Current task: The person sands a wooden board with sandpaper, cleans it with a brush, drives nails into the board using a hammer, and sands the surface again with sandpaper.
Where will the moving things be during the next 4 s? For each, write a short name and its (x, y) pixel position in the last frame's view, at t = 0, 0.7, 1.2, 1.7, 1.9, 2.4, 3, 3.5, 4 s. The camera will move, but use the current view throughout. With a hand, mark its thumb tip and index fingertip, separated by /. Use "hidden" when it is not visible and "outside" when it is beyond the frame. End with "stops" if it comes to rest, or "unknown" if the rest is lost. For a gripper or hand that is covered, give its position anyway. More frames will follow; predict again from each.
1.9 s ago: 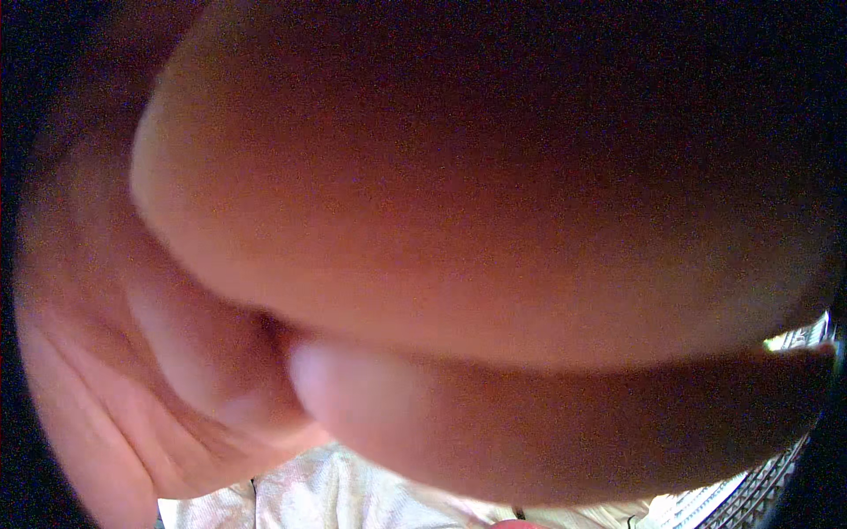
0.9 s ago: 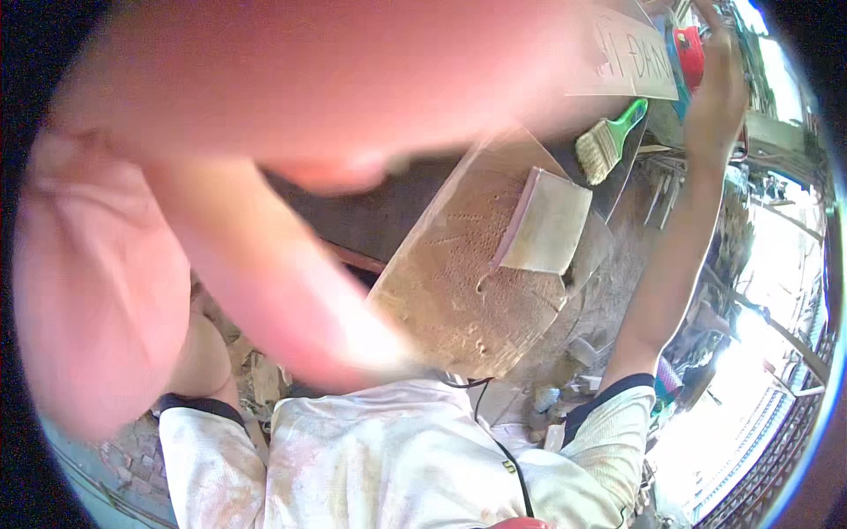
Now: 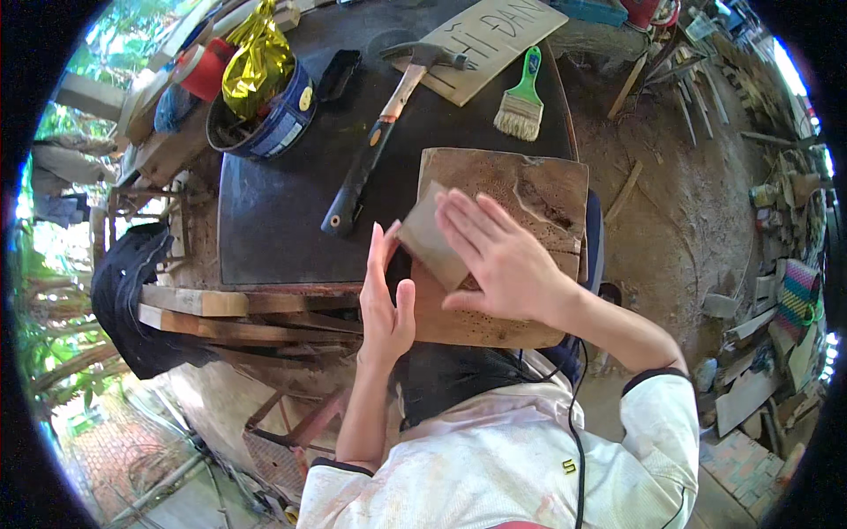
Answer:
wooden board with small holes: (506, 241) (401, 270) (399, 276) (396, 267) (392, 265) (388, 269) (377, 276) (363, 273) (328, 281)
folded sandpaper: (437, 235) (427, 233) (403, 210) (374, 305) (375, 304) (297, 293) (221, 253) stops
green-handled paintbrush: (523, 98) (523, 98) (523, 98) (523, 98) (523, 98) (523, 98) (396, 140) (383, 147) (270, 198)
left hand: (409, 275)/(381, 226) (332, 295)/(325, 253) (325, 291)/(324, 255) (363, 309)/(335, 261) (389, 341)/(374, 286) (291, 303)/(288, 284) (296, 313)/(299, 327) (300, 309)/(290, 316) (278, 306)/(271, 316)
right hand: (448, 299)/(445, 206) (432, 286)/(450, 211) (408, 256)/(426, 189) (395, 350)/(392, 282) (390, 323)/(392, 257) (406, 271)/(427, 228) (402, 140)/(437, 143) (379, 164)/(406, 164) (300, 201)/(307, 193)

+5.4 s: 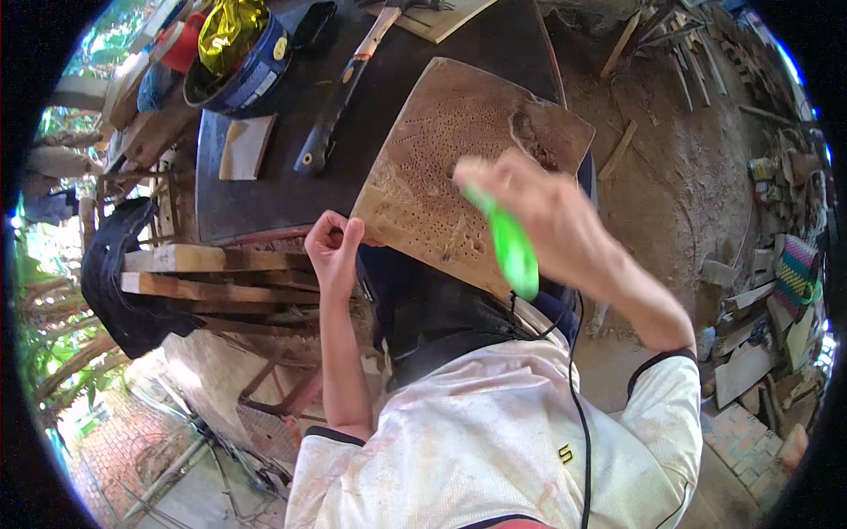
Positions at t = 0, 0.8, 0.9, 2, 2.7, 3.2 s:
wooden board with small holes: (466, 172) (394, 187) (240, 239) (219, 264) (144, 305) (131, 316)
green-handled paintbrush: (500, 231) (271, 228) (153, 317) (126, 289) (102, 337) (105, 350)
left hand: (358, 215)/(350, 234) (267, 238)/(266, 252) (199, 259)/(200, 269) (176, 279)/(194, 289) (127, 319)/(135, 321) (145, 342)/(133, 334)
right hand: (504, 210)/(474, 185) (415, 200)/(369, 175) (279, 272)/(241, 252) (195, 241)/(179, 233) (138, 314)/(133, 307) (139, 329)/(133, 320)

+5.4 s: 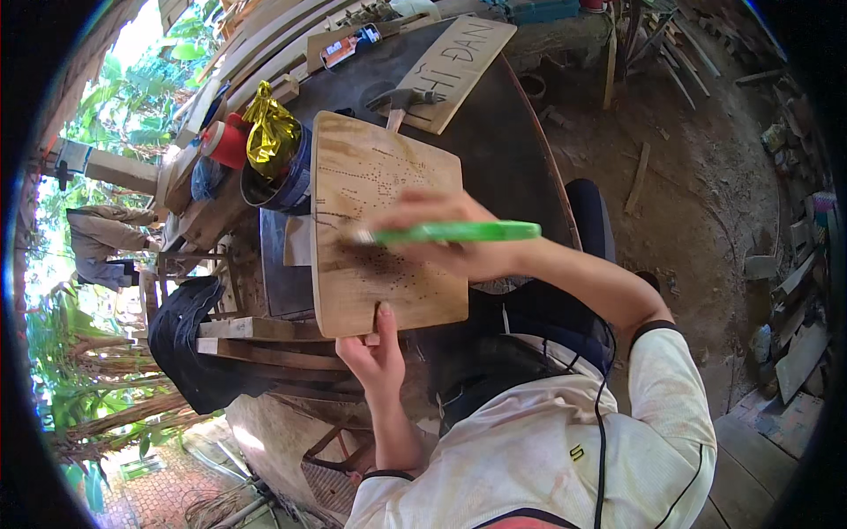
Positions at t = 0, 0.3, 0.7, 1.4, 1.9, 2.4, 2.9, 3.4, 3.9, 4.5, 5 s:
wooden board with small holes: (386, 222) (325, 280) (293, 309) (233, 359) (226, 366) (218, 380) (212, 391) (213, 394) (218, 391) stops
green-handled paintbrush: (437, 233) (391, 213) (368, 296) (300, 332) (278, 369) (269, 371) (263, 381) (268, 386) (250, 360) (246, 337) (249, 353)
left hand: (383, 308)/(373, 301) (328, 344)/(324, 340) (296, 364)/(291, 358) (231, 386)/(225, 376) (205, 380)/(205, 370) (206, 396)/(203, 385) (210, 407)/(208, 401) (218, 413)/(214, 406) (226, 416)/(221, 408) stops
right hand: (400, 256)/(371, 234) (370, 242)/(355, 223) (350, 311)/(339, 297) (290, 352)/(296, 346) (272, 382)/(281, 377) (264, 382)/(272, 374) (265, 396)/(269, 388) (272, 397)/(272, 388) (248, 367)/(256, 361) (242, 343)/(250, 338) (248, 363)/(257, 355)

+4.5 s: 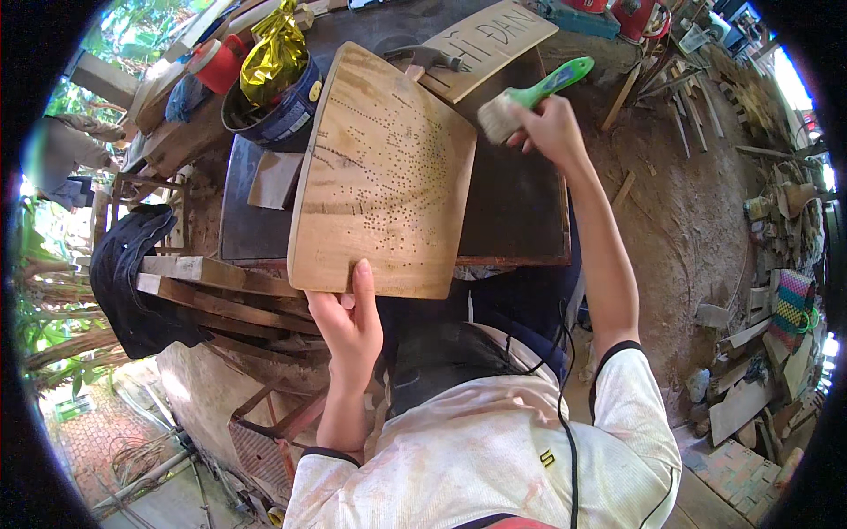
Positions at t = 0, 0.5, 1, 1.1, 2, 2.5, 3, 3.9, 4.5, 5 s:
wooden board with small holes: (384, 179) (373, 183) (356, 188) (354, 188) (350, 191) (344, 183) (354, 185) (346, 195) (361, 214) (394, 271)
green-handled paintbrush: (532, 98) (548, 119) (543, 147) (559, 117) (542, 132) (536, 163) (511, 105) (508, 117) (494, 98) (509, 79)
left hand: (360, 270)/(332, 244) (349, 273)/(323, 250) (341, 279)/(314, 255) (342, 281)/(314, 256) (350, 284)/(332, 271) (335, 279)/(314, 259) (325, 280)/(302, 249) (318, 287)/(294, 255) (330, 304)/(307, 271) (346, 327)/(353, 297)
right hand: (507, 104)/(506, 109) (522, 138)/(522, 139) (527, 175)/(523, 172) (537, 135)/(538, 130) (526, 159)/(521, 150) (499, 173)/(499, 160) (479, 111)/(482, 115) (492, 146)/(498, 146) (472, 116)/(475, 115) (469, 97)/(476, 100)

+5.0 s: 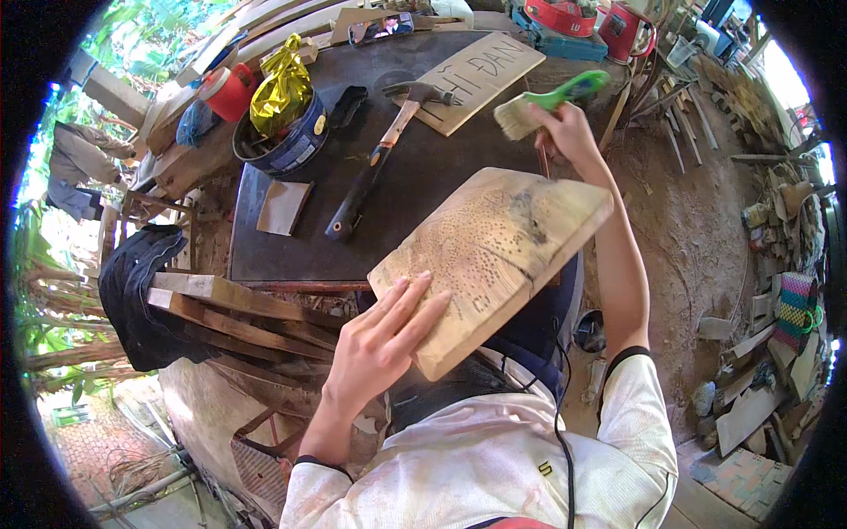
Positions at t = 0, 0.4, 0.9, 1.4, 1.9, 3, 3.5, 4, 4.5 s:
wooden board with small holes: (487, 262) (451, 278) (419, 277) (409, 281) (380, 290) stops
folded sandpaper: (285, 208) (285, 208) (285, 208) (285, 208) (285, 208) (285, 208) (251, 222) (220, 252) (392, 282)
green-handled paintbrush: (548, 102) (579, 162) (411, 276) (427, 279) (401, 276) (273, 215) stops
left hand: (422, 326)/(436, 292) (398, 342)/(427, 314) (369, 335)/(393, 315) (359, 350)/(378, 311) (362, 342)/(378, 340) (241, 261)/(265, 247) (240, 242)/(234, 240) (204, 264)/(192, 257) (332, 308)/(316, 283)
right hand: (521, 116)/(523, 119) (554, 166)/(552, 167) (391, 293)/(391, 279) (416, 274)/(396, 258) (416, 285)/(397, 239) (409, 282)/(413, 246) (409, 282)/(413, 245) (400, 288)/(404, 240) (369, 331)/(343, 292)

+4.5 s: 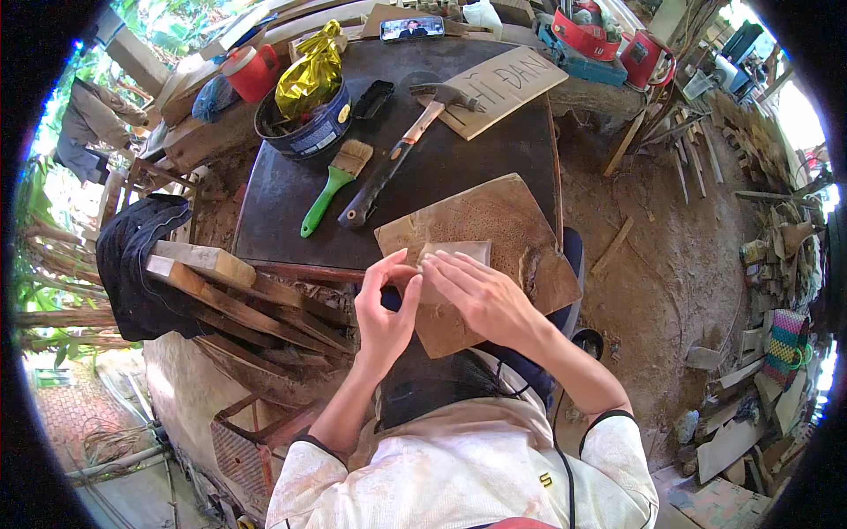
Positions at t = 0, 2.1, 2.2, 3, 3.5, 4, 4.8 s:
wooden board with small holes: (479, 258) (463, 267) (463, 267) (461, 263) (452, 269) stops
folded sandpaper: (457, 264) (435, 264) (453, 244) (436, 298) (511, 269) (507, 279) (438, 275)
left hand: (417, 278)/(401, 250) (428, 360)/(362, 250) unknown
right hand: (453, 307)/(431, 263) (427, 304)/(430, 239) (436, 291)/(440, 227) (434, 355)/(436, 287) (466, 335)/(491, 271) (471, 348)/(498, 284) (428, 355)/(437, 287)

